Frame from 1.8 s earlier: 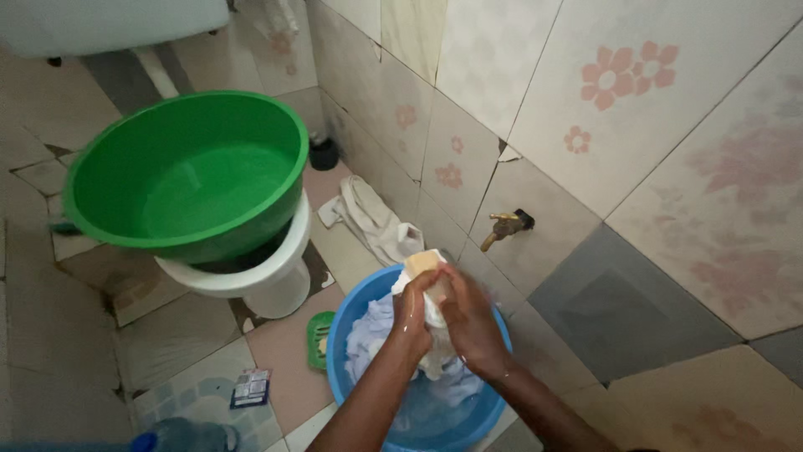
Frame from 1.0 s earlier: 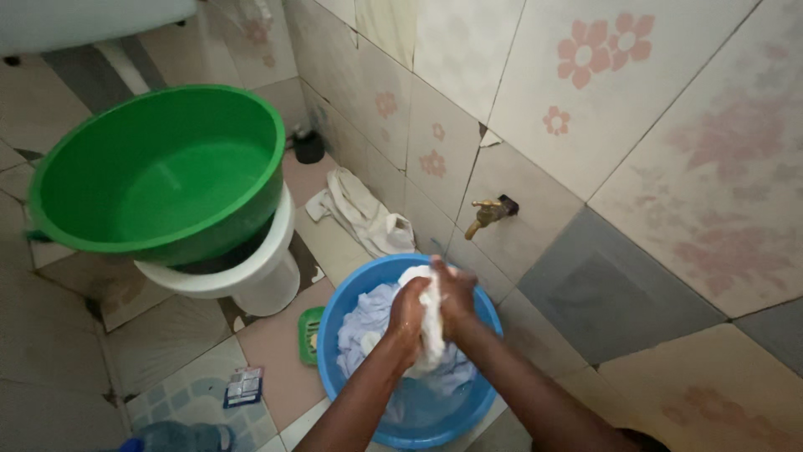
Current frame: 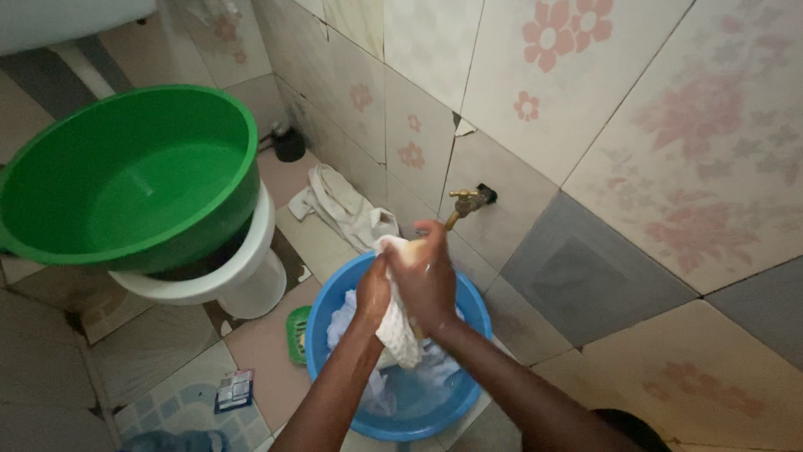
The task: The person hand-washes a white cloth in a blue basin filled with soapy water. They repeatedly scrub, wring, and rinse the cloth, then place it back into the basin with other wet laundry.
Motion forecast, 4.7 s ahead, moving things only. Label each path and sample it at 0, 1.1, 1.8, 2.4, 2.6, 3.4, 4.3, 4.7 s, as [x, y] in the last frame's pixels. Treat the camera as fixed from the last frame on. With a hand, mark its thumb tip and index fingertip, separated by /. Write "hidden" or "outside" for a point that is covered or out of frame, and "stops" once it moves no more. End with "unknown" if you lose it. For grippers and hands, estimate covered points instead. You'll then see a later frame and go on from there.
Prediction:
white textured cloth: [398, 324] [409, 278] [401, 310] [405, 326] [411, 337] [412, 371] [404, 371] [416, 322]
beige bar of soap: [413, 254] [372, 305] [423, 275] [418, 256] [434, 260] [464, 320] [461, 315] [441, 335]
left hand: [382, 257]/[402, 258] [393, 259]/[412, 280] [390, 263]/[408, 268] [383, 276]/[419, 274] [395, 284]/[424, 282] [404, 383]/[402, 382] [427, 372]/[420, 382] [429, 302]/[435, 301]
right hand: [389, 248]/[422, 227] [361, 321]/[376, 265] [408, 264]/[427, 243] [399, 252]/[424, 236] [418, 246]/[437, 252] [443, 289]/[447, 296] [449, 296]/[442, 295] [433, 288]/[418, 298]

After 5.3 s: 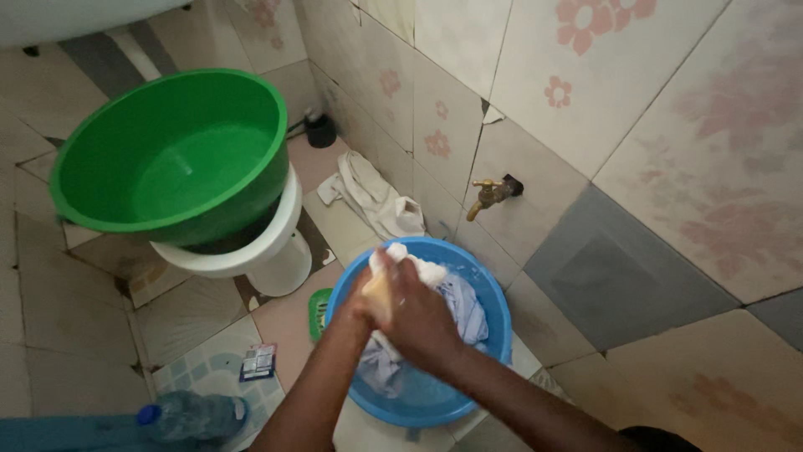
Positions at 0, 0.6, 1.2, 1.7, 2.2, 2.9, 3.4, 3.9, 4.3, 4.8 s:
white textured cloth: [417, 267] [405, 291] [415, 276] [412, 295] [395, 316] [403, 296] [401, 309] [405, 312] [422, 284] [395, 313]
beige bar of soap: [379, 294] [450, 300] [377, 302] [433, 246] [445, 285] [346, 319] [440, 303] [440, 279] [379, 291] [444, 305]
left hand: [390, 249]/[415, 254] [386, 229]/[426, 239] [378, 253]/[414, 268] [402, 263]/[419, 264] [397, 270]/[405, 260] [364, 269]/[395, 274] [410, 254]/[431, 266] [396, 250]/[419, 264] [396, 265]/[415, 268] [394, 267]/[395, 267]
right hand: [364, 307]/[386, 251] [434, 242]/[410, 249] [359, 317]/[374, 279] [409, 242]/[440, 249] [428, 250]/[424, 262] [329, 332]/[348, 289] [410, 251]/[420, 265] [419, 256]/[416, 255] [352, 303]/[376, 265] [433, 259]/[426, 289]

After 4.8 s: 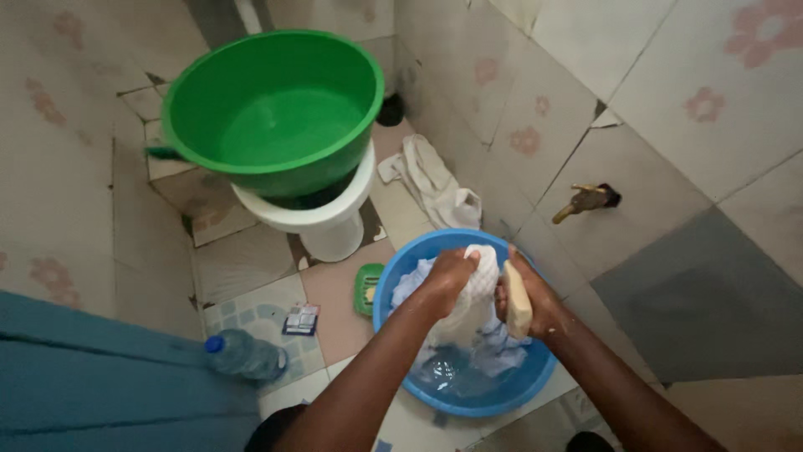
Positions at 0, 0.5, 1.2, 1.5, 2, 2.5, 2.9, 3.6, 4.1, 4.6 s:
white textured cloth: [469, 299] [455, 253] [400, 255] [432, 244] [469, 313] [517, 296] [517, 335] [492, 293] [519, 299] [509, 260]
beige bar of soap: [516, 300] [385, 337] [364, 290] stops
left hand: [478, 253]/[474, 253] [481, 239]/[484, 240] [435, 222]/[437, 217] [426, 232]/[428, 236] [475, 242]/[479, 252] [510, 228]/[516, 219] [561, 241]/[553, 247] [624, 301]/[607, 294] [537, 252]/[529, 253] [487, 193]/[475, 181]
right hand: [515, 252]/[504, 281] [382, 306]/[377, 315] [336, 306]/[339, 307] [378, 328]/[379, 329] [488, 259]/[471, 253] [539, 251]/[518, 264] [529, 243]/[513, 245] [524, 250]/[514, 254] [560, 245]/[536, 242] [548, 221]/[519, 235]

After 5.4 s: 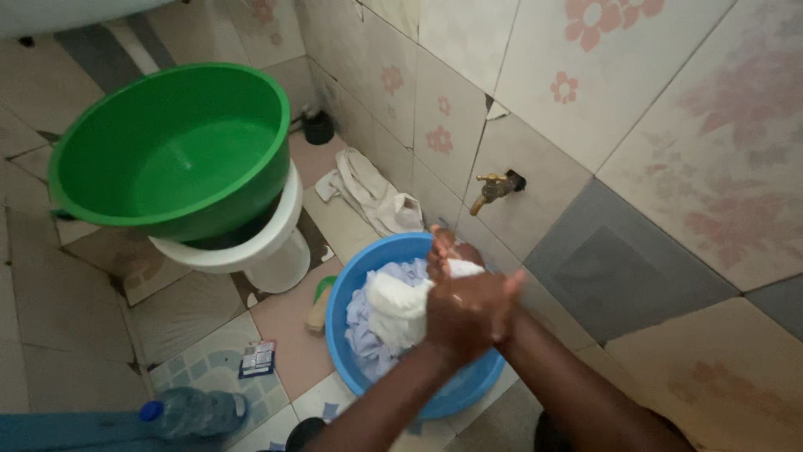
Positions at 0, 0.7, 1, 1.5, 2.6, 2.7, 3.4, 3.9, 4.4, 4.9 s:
white textured cloth: [401, 301] [435, 307] [403, 268] [429, 303] [431, 297] [426, 297] [450, 268] [442, 282] [428, 297] [411, 253]
left hand: [504, 282]/[493, 294] [450, 282]/[447, 272] [370, 207]/[384, 196] [558, 317]/[517, 312] [437, 199]/[428, 223] [445, 227]/[431, 243] [466, 247]/[461, 232] [425, 204]/[426, 211] [436, 267]/[426, 267] [358, 182]/[375, 193]
right hand: [448, 240]/[438, 249] [461, 225]/[439, 261] [437, 275]/[437, 267] [448, 226]/[431, 229] [464, 208]/[438, 221] [460, 217]/[440, 223] [456, 217]/[442, 224] [438, 235]/[419, 244] [444, 238]/[436, 242] [464, 239]/[456, 243]

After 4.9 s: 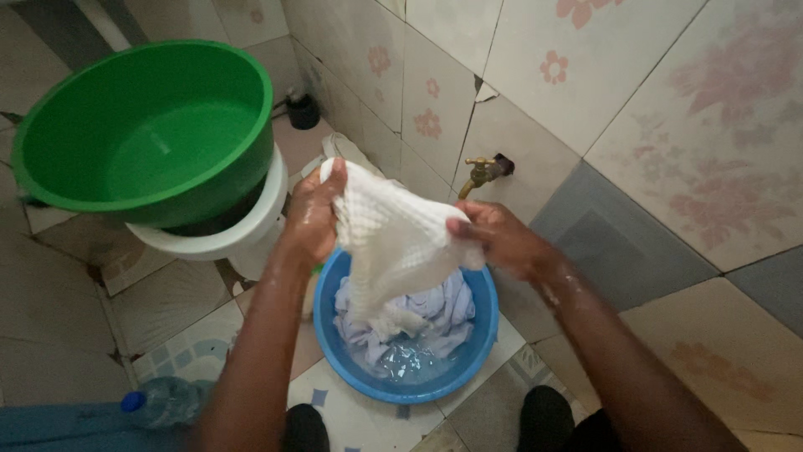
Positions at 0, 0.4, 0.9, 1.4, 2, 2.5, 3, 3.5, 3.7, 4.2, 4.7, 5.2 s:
white textured cloth: [395, 239] [416, 280] [418, 285] [419, 281] [394, 238] [412, 285] [383, 270] [422, 292] [405, 294] [382, 251] [419, 246] [432, 282]
left hand: [339, 165]/[357, 177] [543, 284]/[506, 291] [443, 201]/[433, 226] [397, 180]/[399, 200] [392, 205]/[397, 198] [545, 289]/[522, 297] [479, 250]/[478, 244] [392, 194]/[390, 183] [416, 203]/[406, 227] [340, 164]/[355, 181] [395, 242]/[387, 204] [536, 270]/[512, 281]
right hand: [449, 223]/[441, 227] [439, 206]/[418, 211] [435, 214]/[410, 226] [412, 224]/[397, 237] [418, 247]/[419, 235] [438, 214]/[412, 226] [424, 216]/[415, 234] [411, 278]/[397, 249] [418, 242]/[417, 223] [428, 263]/[438, 251] [460, 190]/[450, 200] [438, 203]/[420, 225]

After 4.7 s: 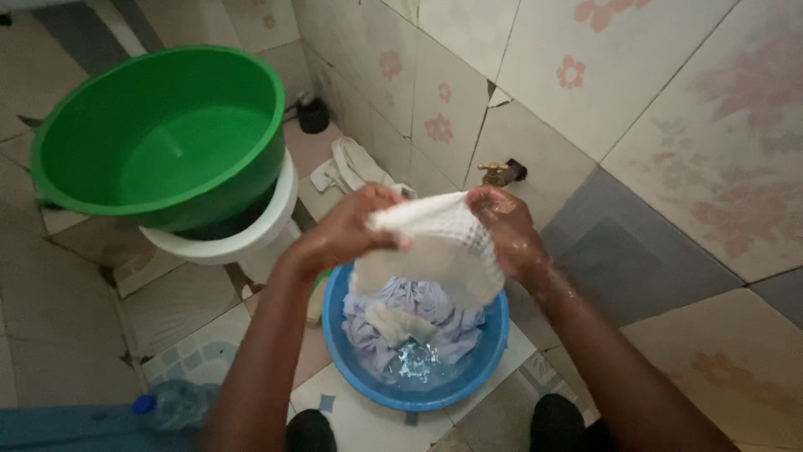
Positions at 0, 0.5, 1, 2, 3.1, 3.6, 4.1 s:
white textured cloth: [429, 249] [442, 286] [440, 304] [465, 243] [466, 315] [456, 273] [429, 275]
left hand: [405, 245]/[398, 206] [549, 276]/[523, 286] [465, 215]/[464, 217] [466, 256]/[432, 251] [445, 228]/[457, 225] [460, 249]/[435, 193] [398, 197]/[401, 194]
right hand: [472, 194]/[461, 203] [448, 206]/[430, 227] [451, 227]/[430, 235] [487, 242]/[487, 209] [468, 299]/[467, 274] [498, 241]/[488, 250] [457, 249]/[443, 249]

